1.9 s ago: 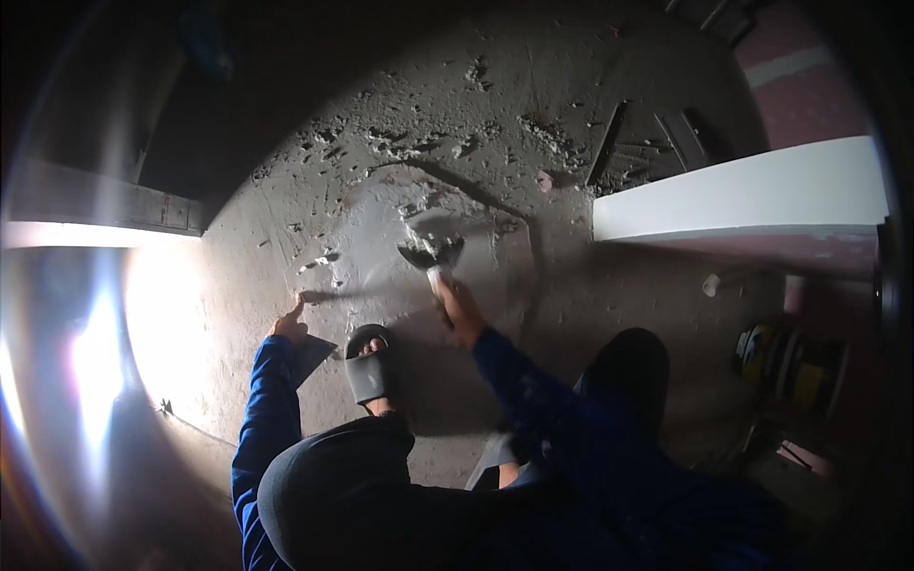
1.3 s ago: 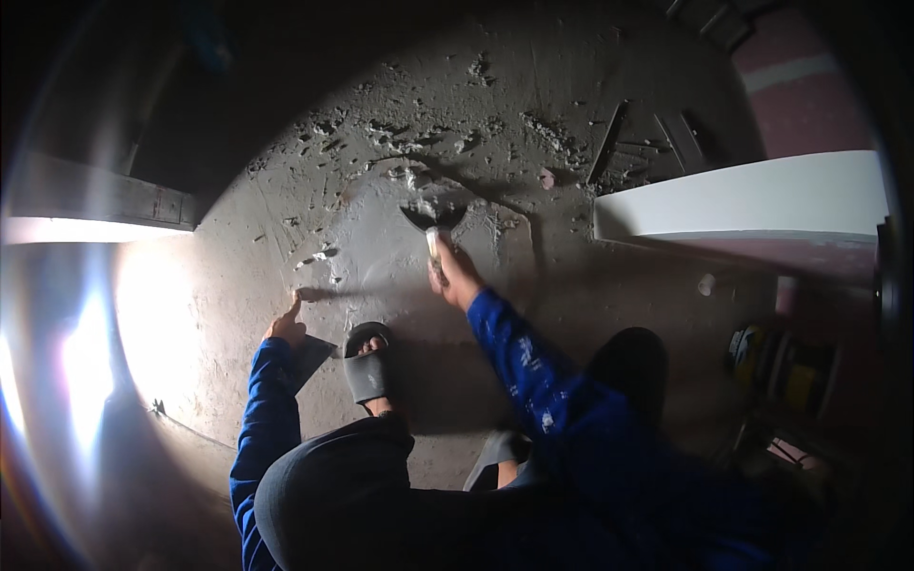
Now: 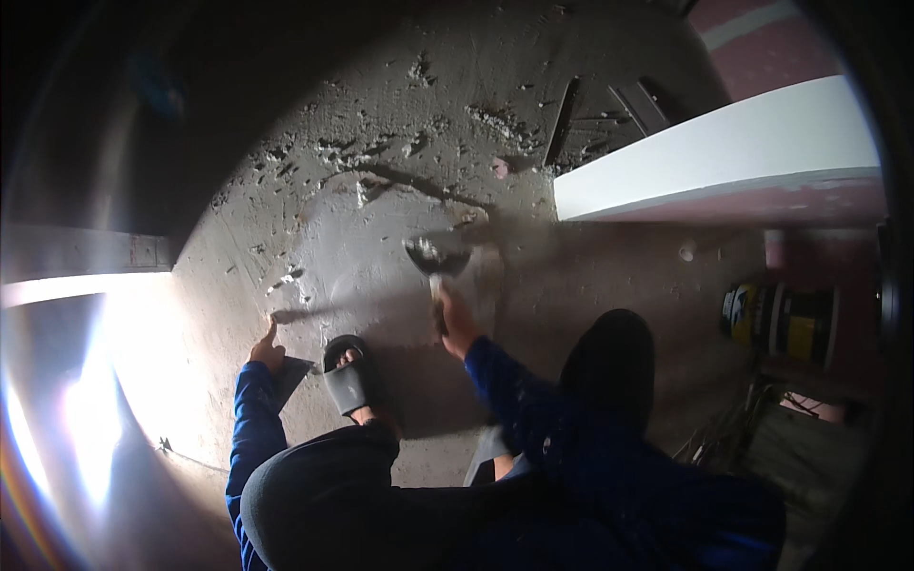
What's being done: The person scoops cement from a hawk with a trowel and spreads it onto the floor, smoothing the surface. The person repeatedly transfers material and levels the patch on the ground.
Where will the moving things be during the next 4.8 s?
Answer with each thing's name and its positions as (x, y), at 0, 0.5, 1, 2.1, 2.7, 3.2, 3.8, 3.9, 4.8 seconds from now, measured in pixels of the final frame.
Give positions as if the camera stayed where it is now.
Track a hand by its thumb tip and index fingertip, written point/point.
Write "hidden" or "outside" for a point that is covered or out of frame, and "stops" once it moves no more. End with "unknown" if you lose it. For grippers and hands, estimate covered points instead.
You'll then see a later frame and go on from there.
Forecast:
white-handled putty knife: (436, 266) (411, 258) (387, 247) (568, 165) (536, 192) (527, 182) (578, 174) (567, 167) (475, 255)
dark rectangular steel scraper plate: (288, 378) (291, 379) (297, 378) (463, 193) (489, 175) (487, 179) (488, 142) (514, 136) (356, 61)
left hand: (279, 349)/(271, 313) (281, 349)/(271, 313) (284, 350)/(274, 315) (432, 145)/(467, 142) (472, 137)/(488, 138) (461, 145)/(481, 147) (478, 136)/(483, 127) (504, 131)/(511, 130) outside
right hand: (444, 280)/(434, 297) (421, 273)/(422, 286) (395, 256)/(397, 276) (566, 227)/(566, 193) (550, 247)/(566, 202) (544, 231)/(559, 195) (603, 224)/(606, 214) (596, 210)/(598, 198) (489, 255)/(492, 251)

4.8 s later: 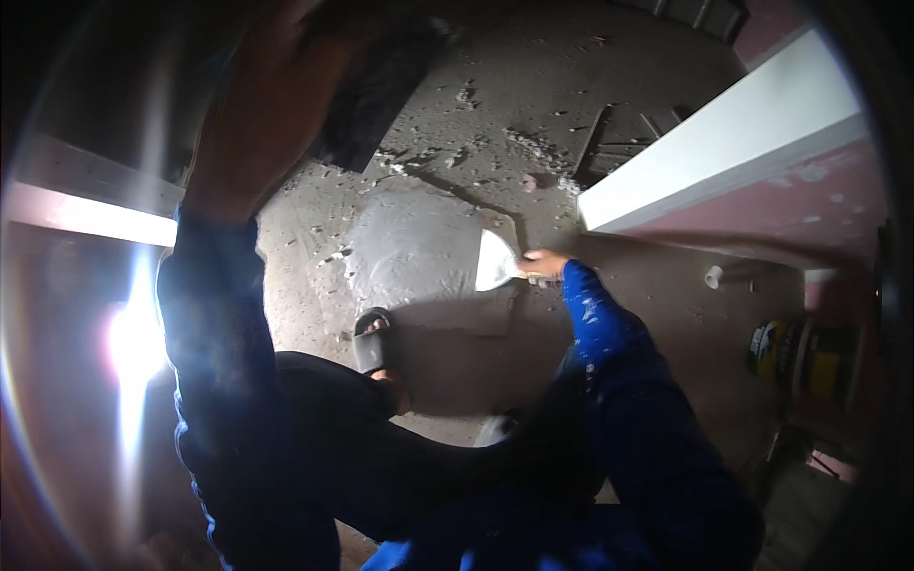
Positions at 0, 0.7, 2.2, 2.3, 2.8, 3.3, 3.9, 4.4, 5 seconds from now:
white-handled putty knife: (501, 263) (462, 272) (427, 295) (397, 301) (374, 290) (381, 299) (356, 285) (391, 216) (460, 188)
dark rectangular steel scraper plate: (374, 93) (191, 222) (225, 262) (234, 253) (233, 255) (219, 272) (219, 266) (205, 294) (208, 299)
left hand: (338, 49)/(339, 12) (153, 219)/(139, 181) (156, 265)/(160, 238) (160, 262)/(161, 236) (158, 273)/(161, 247) (137, 290)/(151, 263) (158, 261)/(152, 235) (156, 292)/(142, 262) (162, 297)/(150, 266)
right hand: (513, 262)/(519, 262) (480, 277)/(491, 277) (443, 307)/(442, 295) (411, 311)/(408, 287) (385, 303)/(394, 289) (394, 314)/(399, 299) (363, 298)/(371, 292) (397, 241)/(411, 237) (465, 203)/(480, 193)

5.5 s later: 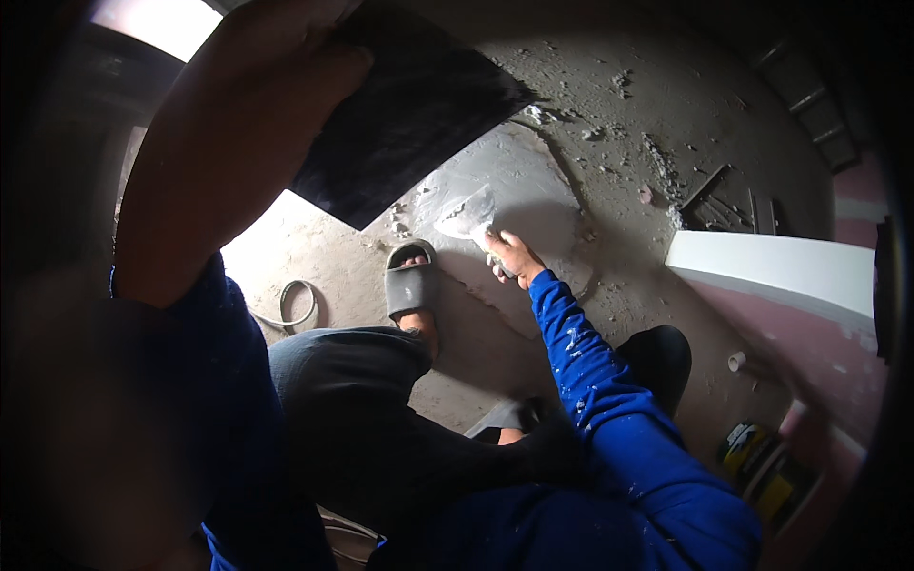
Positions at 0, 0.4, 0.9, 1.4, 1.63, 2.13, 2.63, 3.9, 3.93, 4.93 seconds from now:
white-handled putty knife: (471, 218) (426, 197) (417, 206) (409, 214) (403, 212) (465, 148) (501, 136) (550, 214) (553, 208) (462, 62)
dark rectangular steel scraper plate: (393, 114) (369, 108) (369, 96) (368, 106) (390, 99) (365, 120) (376, 115) (422, 110) (420, 109) (187, 128)
left hand: (352, 54)/(336, 10) (340, 39)/(311, 3) (325, 45)/(314, 18) (301, 71)/(286, 38) (320, 67)/(300, 33) (314, 88)/(290, 49) (332, 75)/(310, 36) (376, 39)/(378, 20) (377, 42)/(380, 21) (145, 169)/(125, 146)
right hand: (486, 234)/(487, 243) (434, 209)/(438, 218) (415, 157)/(422, 169) (425, 210)/(433, 221) (402, 213)/(406, 220) (461, 157)/(456, 177) (501, 141)/(494, 160) (549, 221)/(528, 230) (552, 216)/(532, 225) (478, 59)/(478, 53)

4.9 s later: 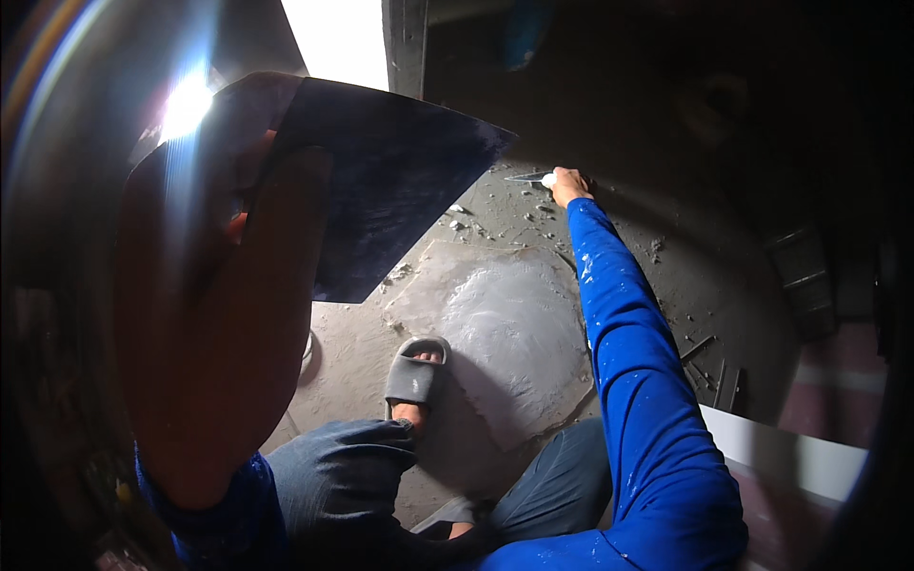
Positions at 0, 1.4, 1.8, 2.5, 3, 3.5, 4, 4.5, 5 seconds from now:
white-handled putty knife: (537, 178) (645, 338) (652, 313) (661, 368) (706, 377) (701, 397) (706, 399) (719, 414) (693, 416)
dark rectangular steel scraper plate: (378, 183) (500, 310) (458, 311) (490, 315) (685, 283) (697, 359) (704, 373) (714, 358) (713, 383)
left hand: (283, 194)/(259, 124) (503, 288)/(448, 253) (421, 313)/(389, 272) (424, 234)/(485, 175) (683, 262)/(690, 262) (705, 343)/(704, 342) (717, 360)/(716, 352) (720, 347)/(719, 340) (706, 392)/(720, 374)
right hand: (553, 183)/(555, 176) (665, 348)/(662, 338) (669, 318)/(671, 317) (674, 365)/(673, 356) (690, 412)/(682, 394) (685, 435)/(695, 415) (688, 431)/(701, 416) (698, 439)/(695, 421) (686, 437)/(685, 417)

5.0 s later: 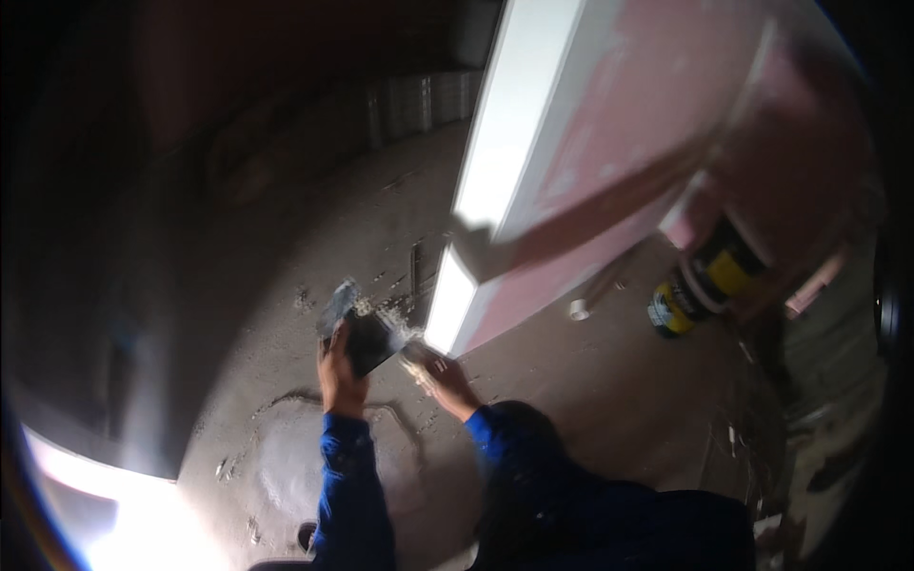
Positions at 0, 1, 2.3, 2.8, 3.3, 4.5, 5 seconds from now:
white-handled putty knife: (404, 344) (445, 346) (406, 349) (382, 313) (385, 376) (225, 462) (245, 419)
dark rectangular steel scraper plate: (357, 330) (367, 330) (323, 333) (373, 334) (247, 257) (127, 538) (116, 534)
left hand: (362, 341)/(352, 319) (348, 322)/(354, 320) (318, 341)/(318, 334) (364, 354)/(361, 347) (239, 297)/(232, 284) (111, 542)/(95, 528) (97, 532)/(92, 523)
right hand: (418, 358)/(409, 348) (447, 353)/(431, 391) (417, 370)/(419, 369) (392, 312)/(397, 330) (393, 380)/(411, 395) (223, 463)/(222, 456) (238, 400)/(240, 392)

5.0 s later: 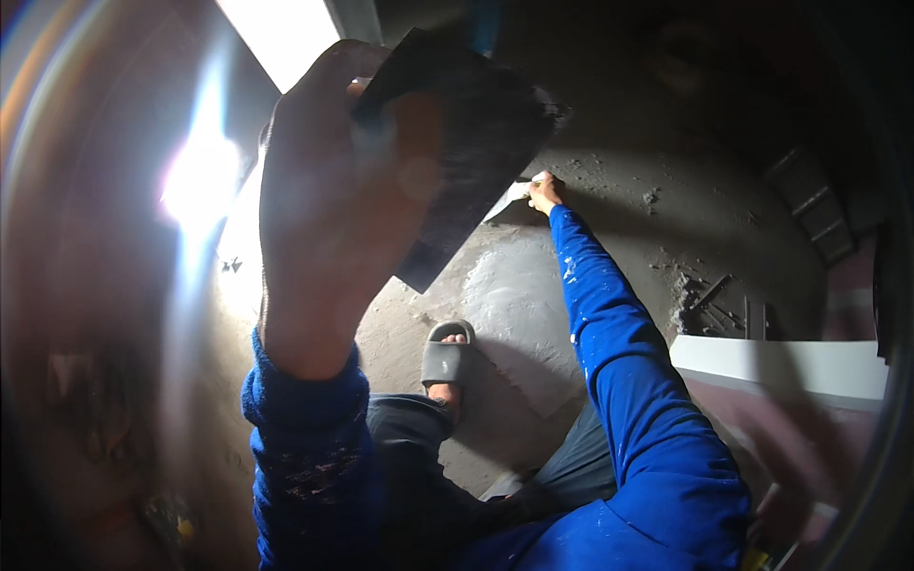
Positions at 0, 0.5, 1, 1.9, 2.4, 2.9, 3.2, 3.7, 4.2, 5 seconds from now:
white-handled putty knife: (511, 197) (632, 251) (546, 227) (616, 299) (547, 336) (541, 317) (558, 269) (551, 270) (569, 285) (560, 271)
dark rectangular steel scraper plate: (450, 150) (493, 159) (554, 190) (657, 191) (650, 221) (625, 210) (603, 221) (604, 215) (617, 218) (580, 210)
left hand: (407, 101)/(403, 83) (419, 122)/(441, 110) (515, 129)/(529, 110) (653, 127)/(637, 102) (657, 150)/(648, 133) (634, 148)/(617, 118) (618, 145)/(600, 112) (616, 146)/(586, 118) (637, 151)/(606, 127) (563, 126)/(569, 112)
right hand: (527, 183)/(534, 180) (654, 254)/(662, 256) (580, 225)/(579, 225) (621, 315)/(609, 320) (547, 345)/(538, 352) (540, 321)/(527, 330) (557, 276)/(547, 291) (549, 273)/(541, 292) (566, 294)/(553, 306) (558, 279)/(548, 298)

